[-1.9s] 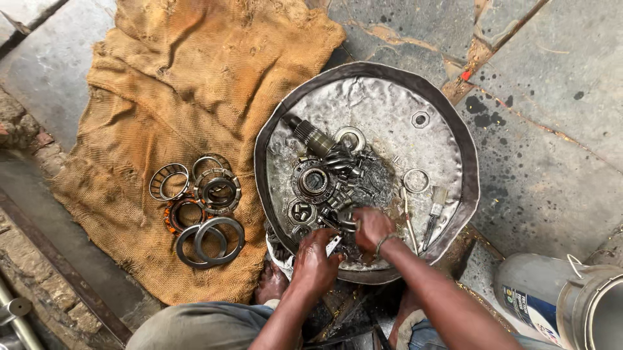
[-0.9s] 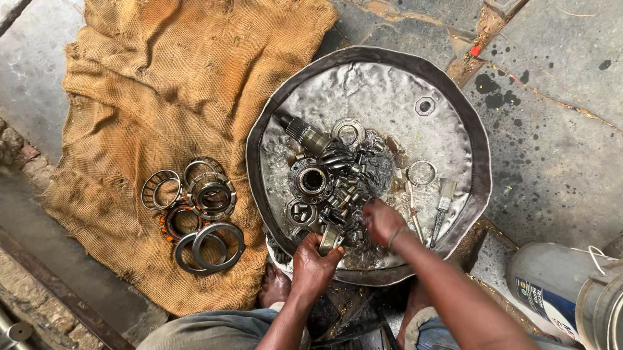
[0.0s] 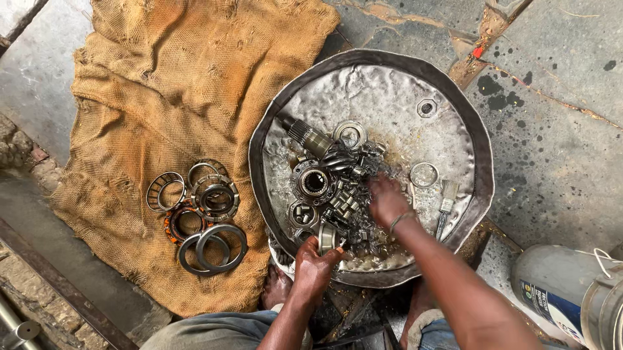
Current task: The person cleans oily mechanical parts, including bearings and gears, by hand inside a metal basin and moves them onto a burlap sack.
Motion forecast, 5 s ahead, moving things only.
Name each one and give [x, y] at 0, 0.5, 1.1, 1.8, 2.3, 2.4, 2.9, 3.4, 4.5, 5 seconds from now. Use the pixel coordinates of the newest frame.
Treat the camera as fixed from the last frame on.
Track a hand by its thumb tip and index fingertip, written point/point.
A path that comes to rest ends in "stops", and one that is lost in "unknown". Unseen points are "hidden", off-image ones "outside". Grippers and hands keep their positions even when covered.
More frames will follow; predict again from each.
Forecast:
thick steel bearing race: [328, 238] [338, 223] [358, 235] [370, 226] [359, 238] [355, 235] [331, 224] [346, 229] [354, 229] [360, 232]
small dark oily rag: [375, 179] [371, 201] [374, 238] hidden hidden hidden hidden hidden hidden hidden
left hand: [339, 249]/[335, 246] [347, 239]/[341, 231] [342, 226]/[346, 197] [345, 205]/[344, 202] [330, 200]/[337, 219] [316, 205]/[334, 210] [305, 202]/[342, 210] [325, 209]/[359, 201] [335, 206]/[355, 204] [341, 208]/[361, 203]
right hand: [379, 204]/[373, 180] [368, 192]/[362, 185] [367, 229]/[362, 233] [370, 192]/[373, 201] [365, 206]/[367, 209] [371, 204]/[368, 206] [346, 221]/[340, 218] [360, 245]/[334, 209] [379, 247]/[370, 237] [375, 230]/[363, 228]

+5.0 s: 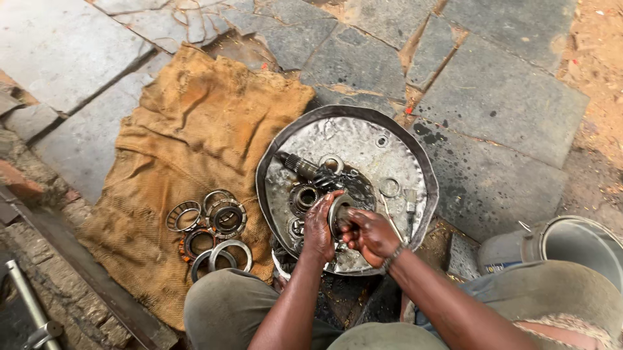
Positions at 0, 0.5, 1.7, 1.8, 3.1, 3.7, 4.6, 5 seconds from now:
thick steel bearing race: [341, 216] [340, 220] [339, 231] [339, 227] [332, 216] [333, 222] [350, 221] [359, 226]
small dark oily rag: hidden hidden hidden hidden [348, 211] [343, 226] [361, 232] [383, 231]
left hand: [325, 195]/[339, 195] [324, 201]/[339, 203] [330, 203]/[344, 214] [329, 202]/[343, 211] [311, 197]/[328, 197] [316, 199]/[331, 198] [348, 217]/[348, 200] [360, 228]/[350, 210]
right hand: [351, 212]/[343, 217] [336, 240]/[339, 241] [339, 240]/[340, 239] [339, 224]/[340, 222] [346, 210]/[350, 212] [346, 220]/[348, 221] [363, 218]/[352, 216] [379, 206]/[370, 212]

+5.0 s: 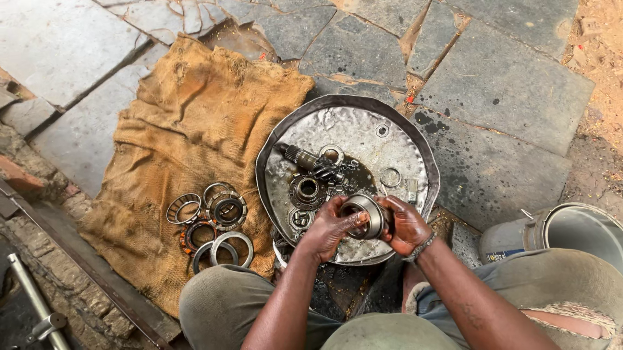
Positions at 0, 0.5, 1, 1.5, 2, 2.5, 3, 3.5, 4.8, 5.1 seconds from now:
thick steel bearing race: [362, 217] [347, 212] [344, 206] [348, 207] [352, 212] [351, 220] [351, 218] [360, 207] [315, 230] [319, 235]
small dark oily rag: [386, 222] hidden hidden hidden hidden hidden [364, 216] [367, 232] [363, 208] [357, 221]
left hand: [363, 218]/[353, 201] [350, 229]/[348, 216] [347, 227]/[339, 209] [352, 221]/[328, 196] [354, 225]/[357, 210] [360, 208]/[360, 220] [336, 208]/[325, 216] [355, 214]/[357, 211] [308, 221]/[313, 229] [306, 228]/[320, 230]
right hand: [383, 196]/[373, 203] [367, 227]/[357, 205] [359, 209]/[358, 202] [357, 207]/[356, 195] [358, 218]/[356, 208] [356, 221]/[351, 226] [356, 218]/[358, 212] [363, 211]/[358, 212] [374, 210]/[370, 212] [362, 238]/[357, 231]

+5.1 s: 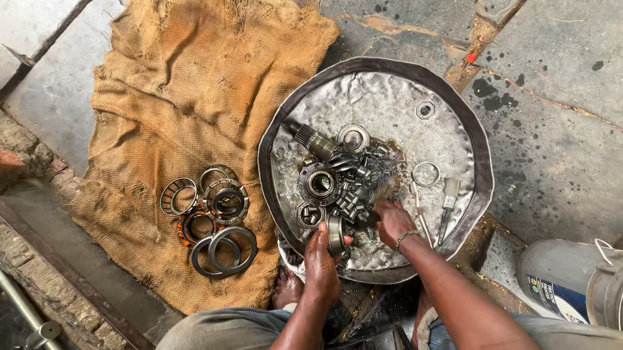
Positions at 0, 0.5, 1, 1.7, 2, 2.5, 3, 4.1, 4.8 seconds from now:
thick steel bearing race: [336, 236] [338, 234] [338, 234] [350, 236] [365, 232] [368, 250] [375, 246] [347, 239] [367, 233]
small dark oily rag: [381, 197] [384, 179] [378, 174] [362, 230] [388, 217] [395, 245] [399, 248] [365, 271] [404, 239]
left hand: [320, 228]/[337, 228] [319, 225]/[338, 227] [319, 225]/[339, 229] [319, 214]/[355, 215] [329, 215]/[349, 217] [380, 271]/[361, 233] [369, 261]/[350, 231] [351, 255]/[336, 226] [386, 259]/[355, 215]
right hand: [385, 218]/[380, 209] [395, 212]/[377, 195] [393, 206]/[374, 190] [356, 225]/[353, 220] [370, 214]/[375, 200] [385, 236]/[382, 219] [408, 232]/[393, 213] [363, 275]/[354, 272] [382, 237]/[396, 237]

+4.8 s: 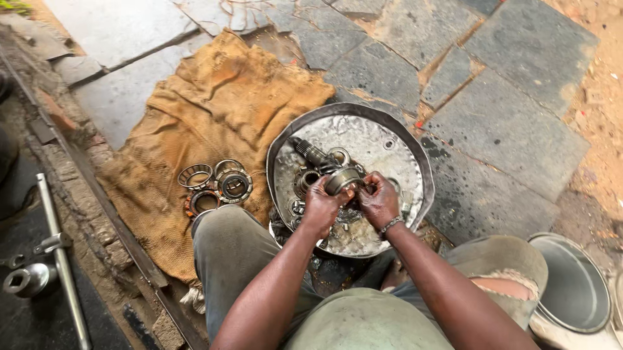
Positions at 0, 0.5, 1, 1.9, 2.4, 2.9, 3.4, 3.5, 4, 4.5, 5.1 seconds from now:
thick steel bearing race: [344, 182] [343, 181] [341, 177] [352, 179] [360, 191] [367, 191] [367, 183] [365, 175] [361, 183] [351, 171] [347, 168]
small dark oily rag: [365, 189] [367, 186] [362, 185] [373, 184] [382, 193] [382, 196] [370, 209] [371, 204] [375, 176] [374, 183] [372, 192]
left hand: [353, 193]/[338, 174] [347, 191]/[326, 174] [345, 188]/[327, 170] [355, 194]/[342, 173] [353, 205]/[350, 186] [359, 180]/[355, 184] [361, 184]/[362, 182] [361, 185]/[363, 178] [356, 187]/[360, 183] [345, 178]/[352, 178] [333, 172]/[341, 171]
right hand: [352, 187]/[360, 187] [358, 188]/[363, 188] [353, 184]/[362, 187] [363, 181]/[370, 178] [368, 196]/[373, 190] [373, 191]/[381, 191] [375, 188]/[372, 195] [377, 184]/[371, 189] [370, 161]/[370, 161] [354, 183]/[353, 183] [345, 186]/[344, 181]

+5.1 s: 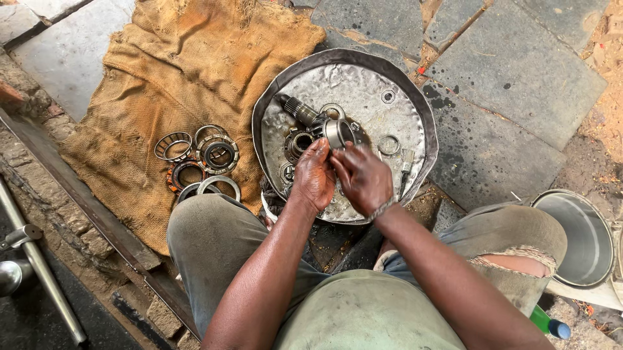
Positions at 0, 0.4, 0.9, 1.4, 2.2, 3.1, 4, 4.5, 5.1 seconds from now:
thick steel bearing race: [338, 135] [340, 137] [344, 139] [346, 163] [345, 180] [329, 147] [306, 180] [315, 182] [318, 174]
small dark oily rag: [368, 161] [366, 168] [364, 170] [382, 149] [357, 154] [341, 189] [350, 168] [339, 186] [345, 176]
left hand: [322, 140]/[332, 139] [317, 136]/[331, 131] [319, 138]/[329, 132] [324, 139]/[334, 151] [328, 144]/[337, 158] [297, 134]/[316, 133] [299, 166]/[297, 179] [306, 171]/[316, 180] [306, 167]/[318, 169]
right hand: [337, 157]/[336, 151] [359, 156]/[358, 153] [357, 154]/[364, 152] [367, 148]/[370, 141] [344, 161]/[348, 159] [338, 174]/[340, 172] [362, 177]/[364, 156] [346, 183]/[343, 179] [346, 166]/[343, 169]

